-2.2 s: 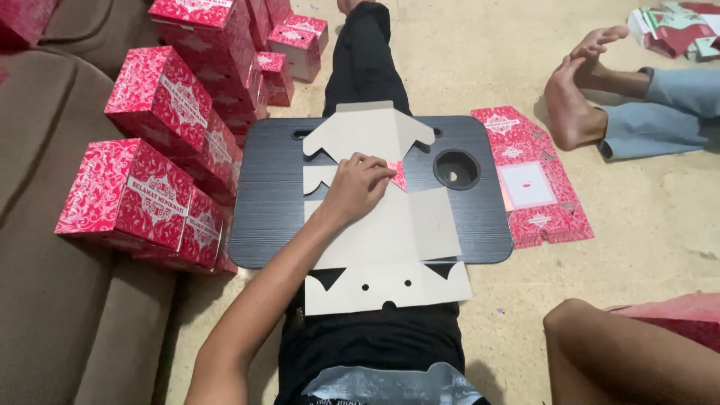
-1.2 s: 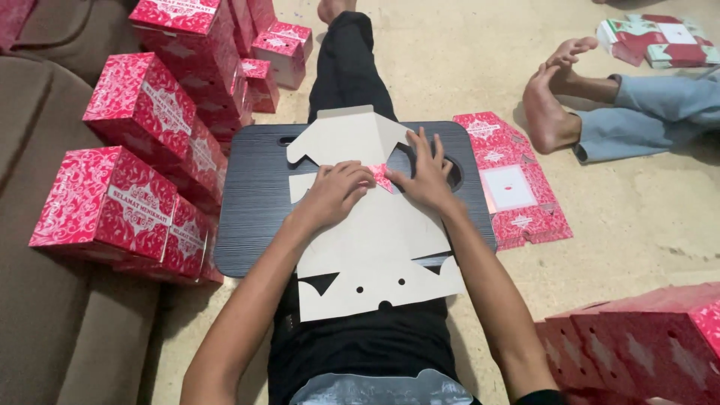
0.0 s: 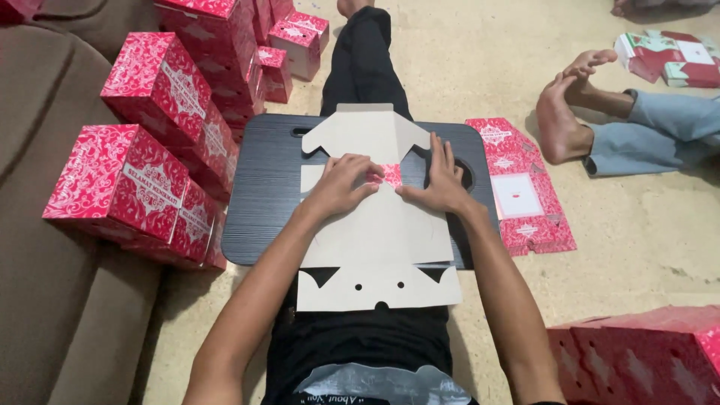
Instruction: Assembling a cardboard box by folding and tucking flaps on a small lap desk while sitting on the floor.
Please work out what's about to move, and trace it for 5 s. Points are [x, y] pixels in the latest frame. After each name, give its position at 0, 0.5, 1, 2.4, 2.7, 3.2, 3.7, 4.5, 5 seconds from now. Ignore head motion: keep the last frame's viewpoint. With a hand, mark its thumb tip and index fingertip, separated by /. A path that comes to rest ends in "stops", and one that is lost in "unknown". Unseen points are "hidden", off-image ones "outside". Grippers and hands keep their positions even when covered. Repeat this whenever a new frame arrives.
left hand: [379, 192]/[381, 183] [379, 192]/[379, 187] [375, 189]/[384, 182] [320, 187]/[297, 165] [334, 192]/[327, 176] [360, 202]/[363, 181] [353, 171]/[359, 159] [358, 193]/[361, 165] [354, 205]/[361, 168]
right hand: [393, 198]/[431, 140] [398, 175]/[434, 140] [392, 205]/[423, 142] [359, 212]/[369, 177] [358, 213]/[367, 179] [371, 207]/[378, 157] [366, 206]/[362, 182] [368, 208]/[366, 183] [370, 209]/[368, 187]

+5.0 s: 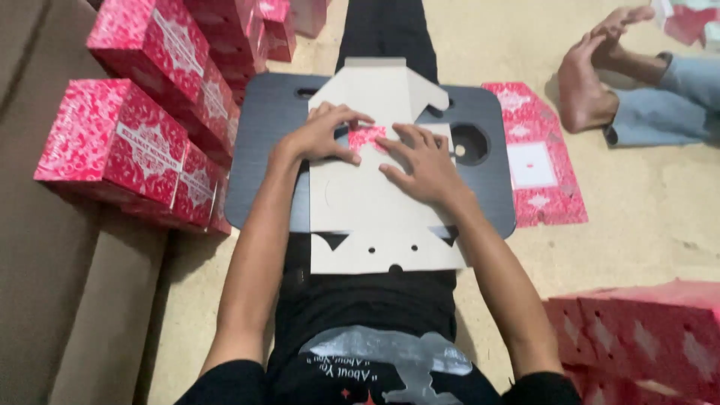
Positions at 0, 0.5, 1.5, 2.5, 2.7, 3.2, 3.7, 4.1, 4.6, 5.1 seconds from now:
left hand: [362, 163]/[370, 124] [365, 134]/[365, 121] [359, 161]/[363, 116] [349, 126]/[351, 95] [349, 114]/[344, 105] [388, 191]/[392, 165] [398, 213]/[396, 177] [405, 234]/[413, 189] [401, 231]/[414, 194] [399, 185]/[408, 151]
right hand: [379, 168]/[377, 144] [379, 165]/[376, 142] [382, 154]/[378, 139] [388, 153]/[386, 130] [388, 154]/[386, 132] [388, 166]/[390, 136] [428, 194]/[459, 158] [440, 187]/[461, 153] [424, 212]/[427, 159] [408, 216]/[399, 186]

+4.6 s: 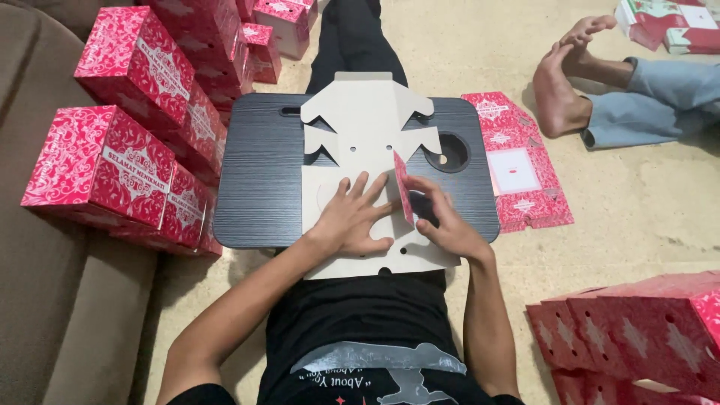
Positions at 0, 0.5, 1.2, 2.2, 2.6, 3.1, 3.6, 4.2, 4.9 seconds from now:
left hand: [390, 241]/[400, 204] [384, 195]/[391, 162] [394, 219]/[389, 176] [396, 219]/[391, 174] [398, 217]/[392, 172] [395, 211]/[390, 173] [402, 226]/[390, 172] [404, 229]/[381, 163] [402, 228]/[380, 163]
right hand: [409, 219]/[410, 169] [395, 224]/[385, 197] [393, 157]/[407, 122] [397, 155]/[414, 127] [399, 155]/[415, 129] [399, 187]/[410, 136] [395, 169]/[409, 112] [402, 235]/[405, 160] [394, 175]/[409, 123]

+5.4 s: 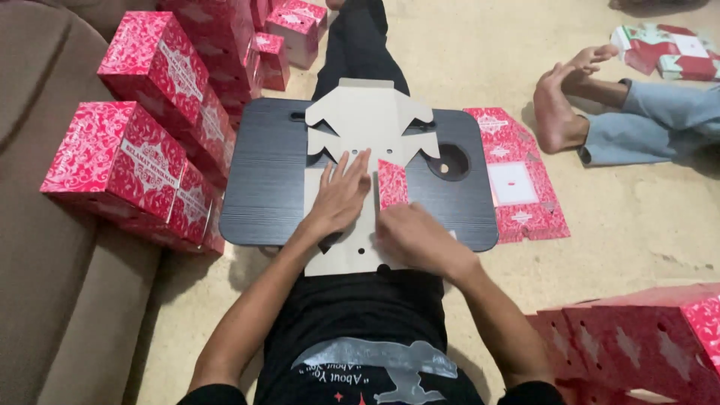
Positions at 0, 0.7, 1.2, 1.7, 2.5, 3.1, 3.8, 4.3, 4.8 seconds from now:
flat pink-and-beige cardboard box blank: [374, 175] [377, 188] [372, 166] [369, 165] stops
left hand: [371, 178]/[371, 147] [350, 172]/[348, 154] [325, 188]/[305, 179] [339, 201]/[347, 180] [343, 189]/[349, 174] [348, 189]/[351, 162] [350, 214]/[351, 160] [353, 189]/[345, 136] [352, 217]/[350, 150]
right hand: [381, 242]/[379, 230] [374, 250]/[382, 186] [362, 226]/[376, 179] [361, 213]/[374, 174] [366, 205]/[363, 183] [363, 218]/[362, 182] stops

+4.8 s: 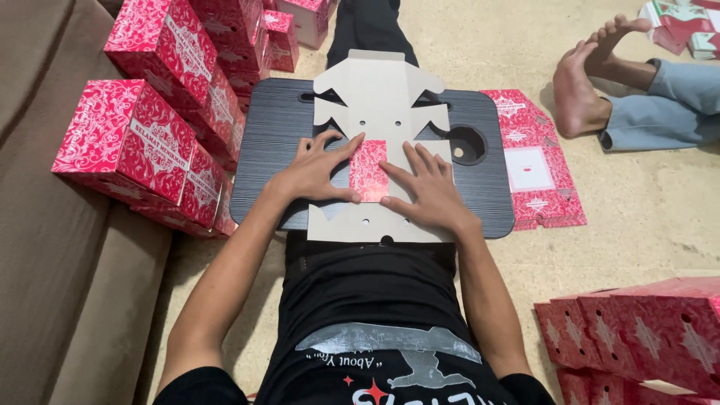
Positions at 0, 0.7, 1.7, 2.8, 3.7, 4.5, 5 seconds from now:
flat pink-and-beige cardboard box blank: [381, 147] [381, 148] [384, 150] [387, 158] [385, 162] [385, 135] [384, 134]
left hand: [366, 203]/[364, 134] [367, 195]/[366, 143] [367, 202]/[351, 182] [357, 206]/[348, 185] [375, 219]/[377, 190] [387, 143]/[382, 120] [383, 150]/[383, 121]
right hand: [377, 202]/[379, 167] [377, 203]/[379, 166] [382, 209]/[387, 177] [403, 197]/[395, 168] [393, 210]/[390, 185] [379, 150]/[378, 127] [364, 176]/[378, 124]

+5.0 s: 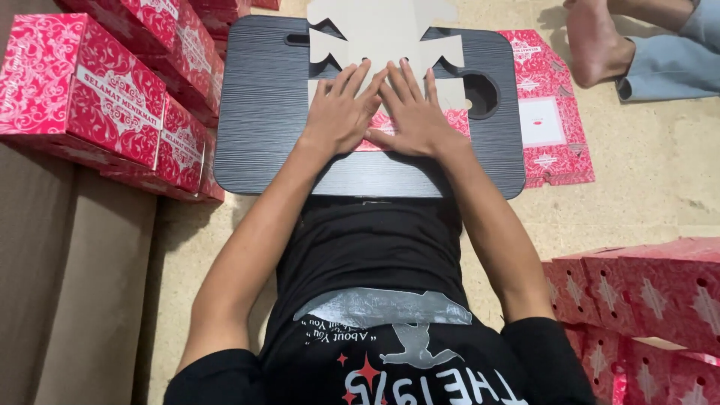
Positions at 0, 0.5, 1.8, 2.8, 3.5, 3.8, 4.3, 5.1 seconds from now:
flat pink-and-beige cardboard box blank: [385, 83] [386, 85] [386, 86] [398, 72] [414, 65] [411, 82] [417, 90] [421, 86]
left hand: [384, 102]/[383, 67] [386, 111]/[382, 74] [386, 113]/[383, 76] [372, 139]/[374, 78] [349, 106]/[356, 103] [329, 91]/[356, 85] [371, 187]/[378, 124] [366, 204]/[373, 145]
right hand: [363, 133]/[378, 72] [389, 148]/[409, 64] [409, 140]/[411, 99] [432, 121]/[441, 93] [398, 90]/[404, 25] [367, 140]/[384, 75] [364, 114]/[376, 72] [374, 118]/[382, 87]

